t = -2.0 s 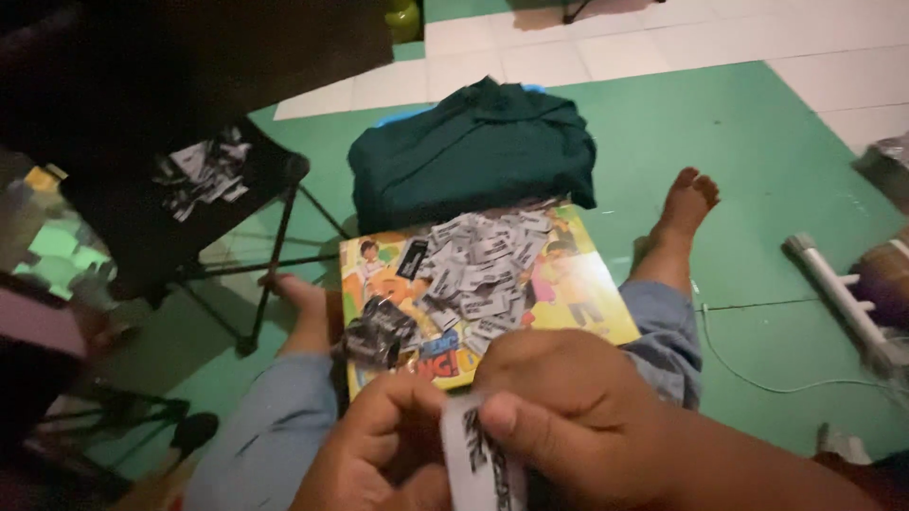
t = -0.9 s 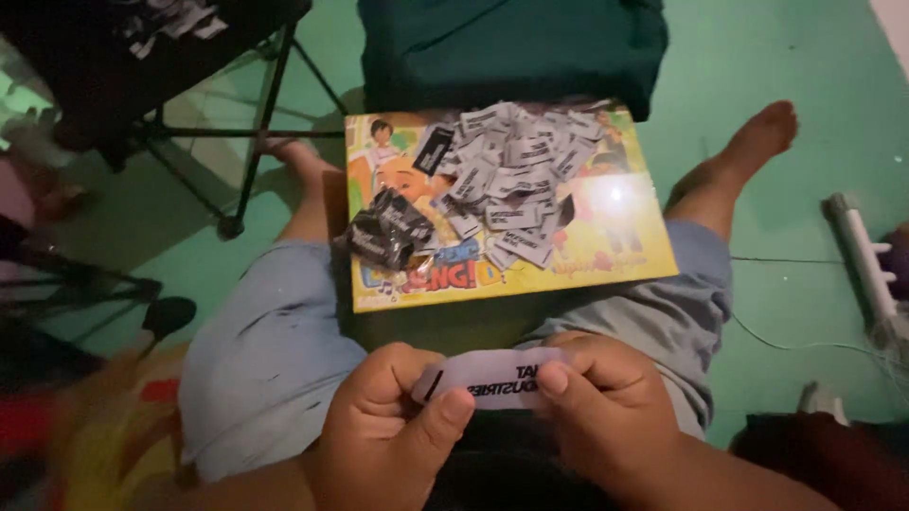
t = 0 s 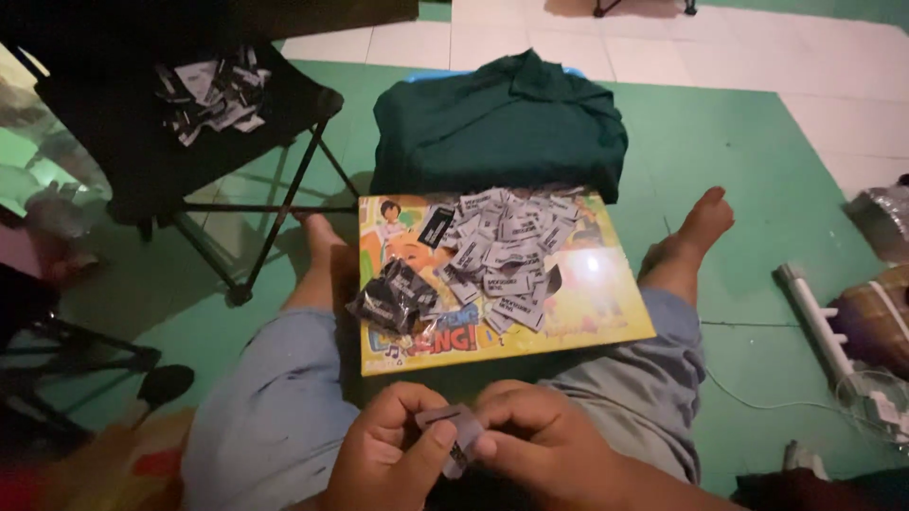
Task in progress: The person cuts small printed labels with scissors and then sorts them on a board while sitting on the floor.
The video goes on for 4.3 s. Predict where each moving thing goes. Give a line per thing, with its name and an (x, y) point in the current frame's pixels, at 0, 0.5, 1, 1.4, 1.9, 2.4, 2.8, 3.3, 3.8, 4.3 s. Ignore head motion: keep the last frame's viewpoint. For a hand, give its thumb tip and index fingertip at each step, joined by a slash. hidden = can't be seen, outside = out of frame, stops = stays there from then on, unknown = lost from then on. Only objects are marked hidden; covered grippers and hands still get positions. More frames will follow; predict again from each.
grey printed label: (454, 434) (447, 454) (436, 442) (436, 449) (460, 439) (459, 434) (468, 447) (479, 462) (480, 403) (474, 398)
left hand: (446, 425)/(444, 421) (456, 427)/(459, 423) (418, 404)/(421, 394) (419, 396)/(430, 390) (429, 371)/(453, 369) (484, 417)/(445, 446) (484, 448)/(441, 452) (495, 452)/(480, 459) (451, 407)/(450, 408) (441, 410)/(429, 402)
right hand: (479, 450)/(468, 443) (474, 449)/(468, 449) (464, 465)/(466, 463) (465, 473)/(470, 465) (484, 507)/(452, 368) (477, 407)/(473, 417) (461, 435)/(468, 425) (475, 429)/(488, 437) (529, 373)/(526, 383) (532, 369)/(531, 377)

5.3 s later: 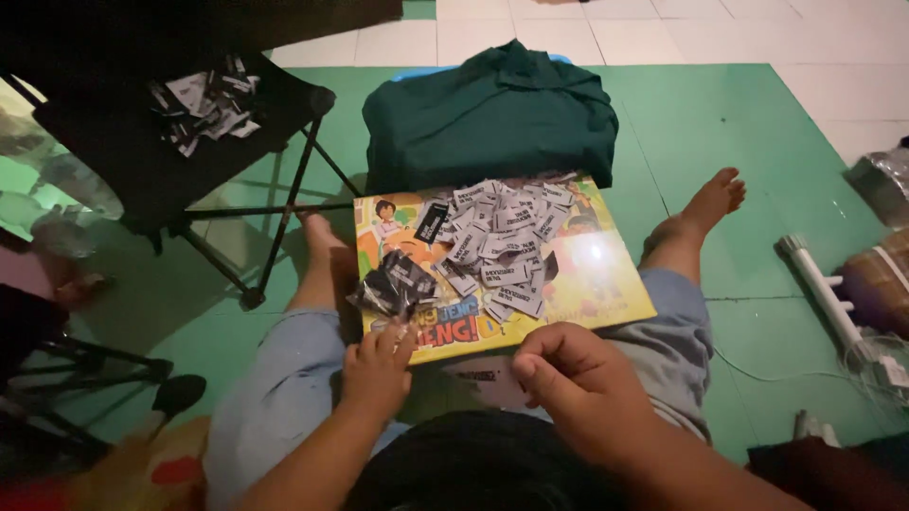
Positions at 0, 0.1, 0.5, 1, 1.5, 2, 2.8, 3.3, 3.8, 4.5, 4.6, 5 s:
grey printed label: (487, 380) (487, 382) (509, 438) (528, 416) (514, 414) (523, 385) (512, 389) (531, 384) (550, 378) (558, 357) (558, 357) (561, 380)
yellow cartoon board: (497, 270) (497, 270) (503, 271) (510, 273) (526, 260) (509, 266) stops
left hand: (409, 384)/(414, 334) (402, 372)/(416, 331) (402, 357)/(422, 328) (389, 373)/(413, 336) (442, 363)/(443, 310) (517, 367)/(502, 391) (508, 387)/(494, 399) (518, 392)/(507, 398) (522, 408)/(516, 407) (493, 402)/(476, 410) (482, 395)/(468, 406) (523, 422)/(517, 415)
right hand: (522, 365)/(523, 373) (516, 368)/(519, 377) (502, 413)/(513, 424) (512, 406)/(523, 413) (489, 406)/(496, 410) (518, 356)/(517, 365) (507, 380)/(503, 380) (528, 391)/(529, 398) (555, 394)/(550, 397) (598, 387)/(602, 393) (611, 368)/(617, 375) (558, 402)/(536, 373)

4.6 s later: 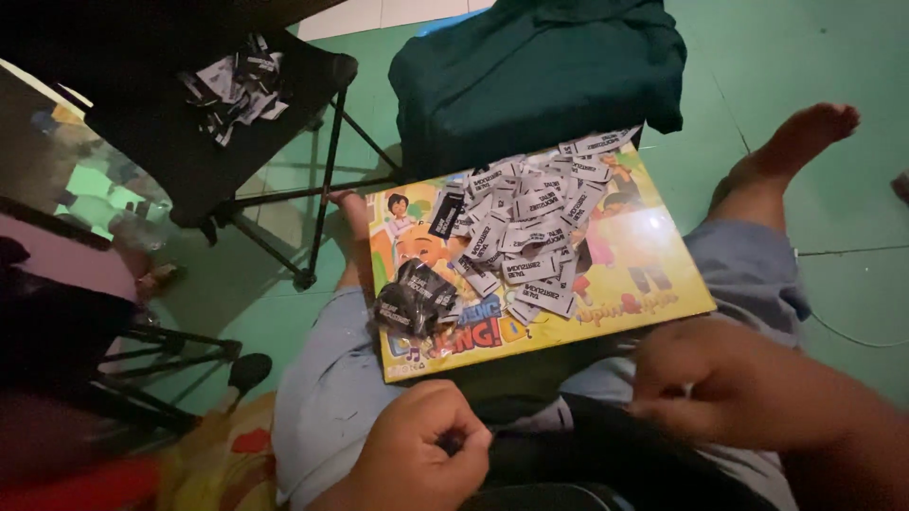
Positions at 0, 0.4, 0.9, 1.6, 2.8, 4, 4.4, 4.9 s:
grey printed label: (541, 419) (556, 449) (538, 452) (506, 404) (496, 424) (478, 443) (505, 403) (498, 414)
left hand: (483, 435)/(465, 450) (535, 460)/(529, 450) (510, 455)/(507, 447) (491, 428)/(485, 428) (479, 390)/(473, 401) (459, 381)/(452, 397) (517, 412)/(504, 408) (507, 394)/(513, 396)
right hand: (634, 414)/(644, 419) (558, 469)/(536, 425) (568, 439)/(571, 445) (607, 396)/(602, 391) (515, 407)/(526, 413) (508, 437)/(511, 436) (514, 396)/(517, 399) (511, 398)/(479, 386)

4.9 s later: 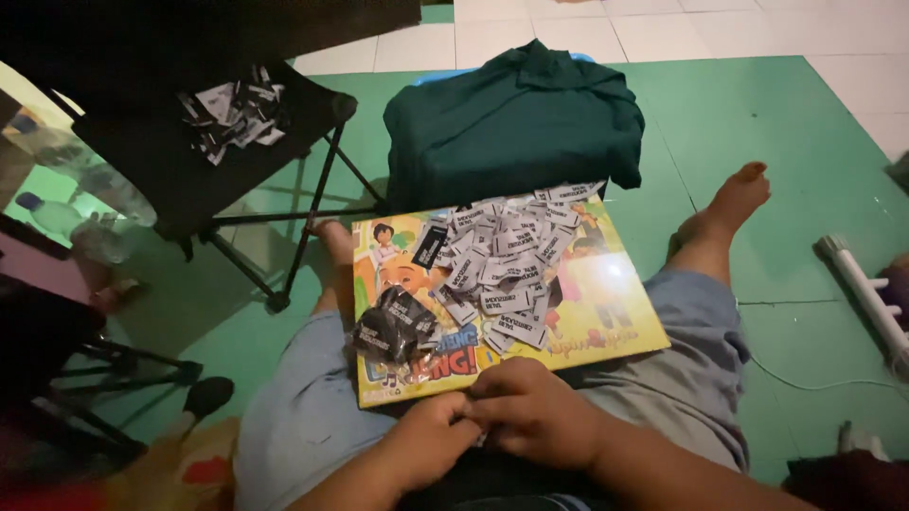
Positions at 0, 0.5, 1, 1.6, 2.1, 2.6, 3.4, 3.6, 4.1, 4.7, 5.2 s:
grey printed label: (479, 430) (688, 196) hidden hidden hidden hidden hidden hidden hidden hidden hidden
black printed label: (429, 244) (429, 244) (429, 244) (429, 244) (429, 244) (429, 244) (429, 244) (419, 248) (457, 340) hidden hidden
left hand: (483, 417)/(488, 419) (471, 400)/(471, 409) (456, 412)/(457, 422) (465, 439)/(460, 435) (416, 390)/(411, 383) (426, 394)/(416, 365) (424, 410)/(415, 365) (424, 414)/(415, 368) (422, 408)/(416, 366) (419, 403)/(410, 355) (433, 400)/(416, 363)
right hand: (489, 418)/(461, 404) (618, 268)/(578, 215) (517, 288)/(534, 289) (541, 444)/(571, 439) (516, 376)/(516, 359) (518, 368)/(518, 319) (420, 302)/(413, 276) (430, 299)/(411, 269) (494, 221)/(499, 204) (423, 354)/(424, 343) (441, 387)/(444, 378)

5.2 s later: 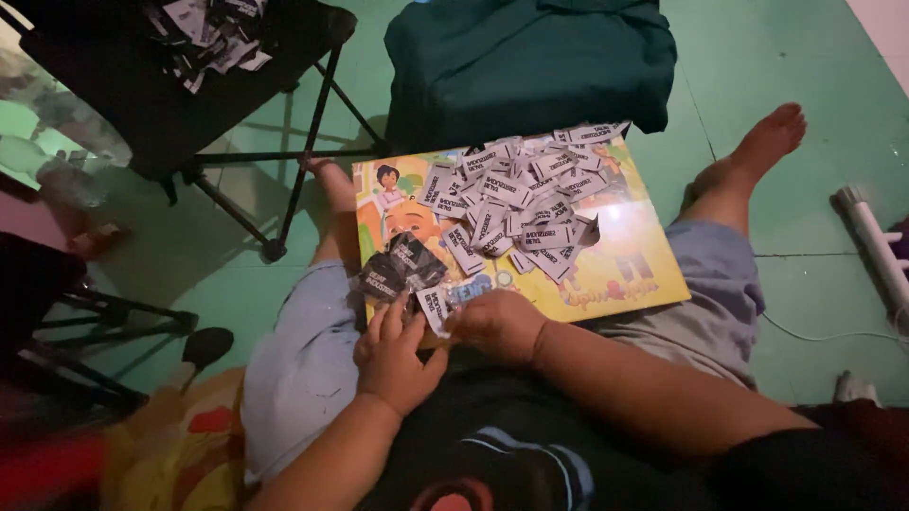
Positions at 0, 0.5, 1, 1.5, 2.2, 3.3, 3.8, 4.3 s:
grey printed label: (436, 308) (455, 317) (458, 335) (454, 334) (453, 337) (448, 336) stops
left hand: (444, 350)/(424, 313) (443, 355)/(437, 314) (445, 340)/(436, 343) (432, 329)/(430, 340) (433, 335)/(434, 327) (426, 334)/(429, 332) stops
right hand: (453, 337)/(456, 328) (472, 331)/(467, 313) (469, 325)/(467, 321) (466, 321)/(467, 319) (467, 339)/(465, 326) (466, 330)/(464, 331) (469, 323)/(468, 324) (473, 317)/(472, 320)

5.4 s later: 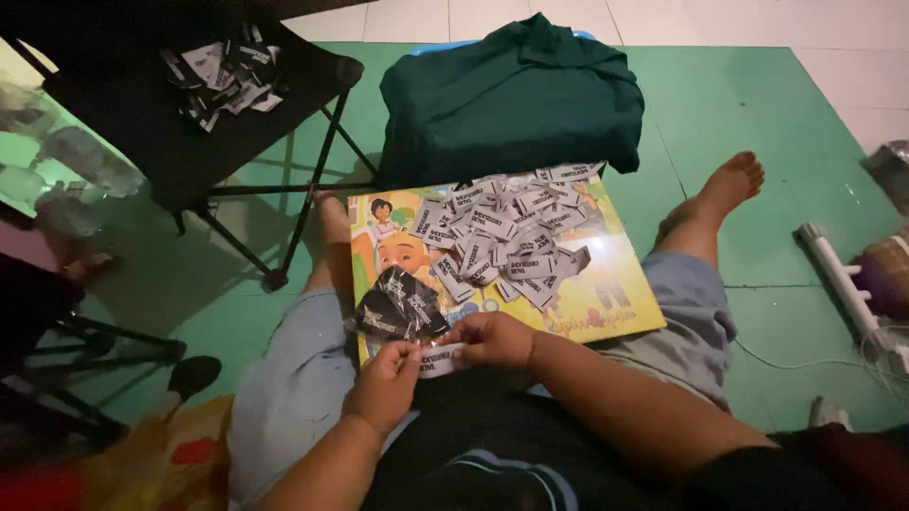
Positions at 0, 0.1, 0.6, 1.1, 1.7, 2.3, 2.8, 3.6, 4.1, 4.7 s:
grey printed label: (438, 361) (440, 358) (439, 339) (492, 391) (499, 380) (497, 400) (470, 385) (487, 388) (460, 378) (471, 366)
left hand: (416, 350)/(418, 352) (417, 351)/(420, 354) (414, 340)/(419, 341) (495, 400)/(490, 344) (472, 390)/(461, 379) (458, 396)/(454, 388) (432, 382)/(431, 371) (427, 388)/(420, 383) (408, 379)/(403, 368) (404, 381)/(401, 372)
right hand: (458, 353)/(450, 342) (458, 353)/(450, 347) (471, 320)/(471, 329) (536, 381)/(524, 373) (514, 374)/(508, 375) (507, 367)/(504, 379) (497, 398)/(493, 381) (523, 356)/(519, 358) (500, 390)/(472, 337) (537, 347)/(530, 290)

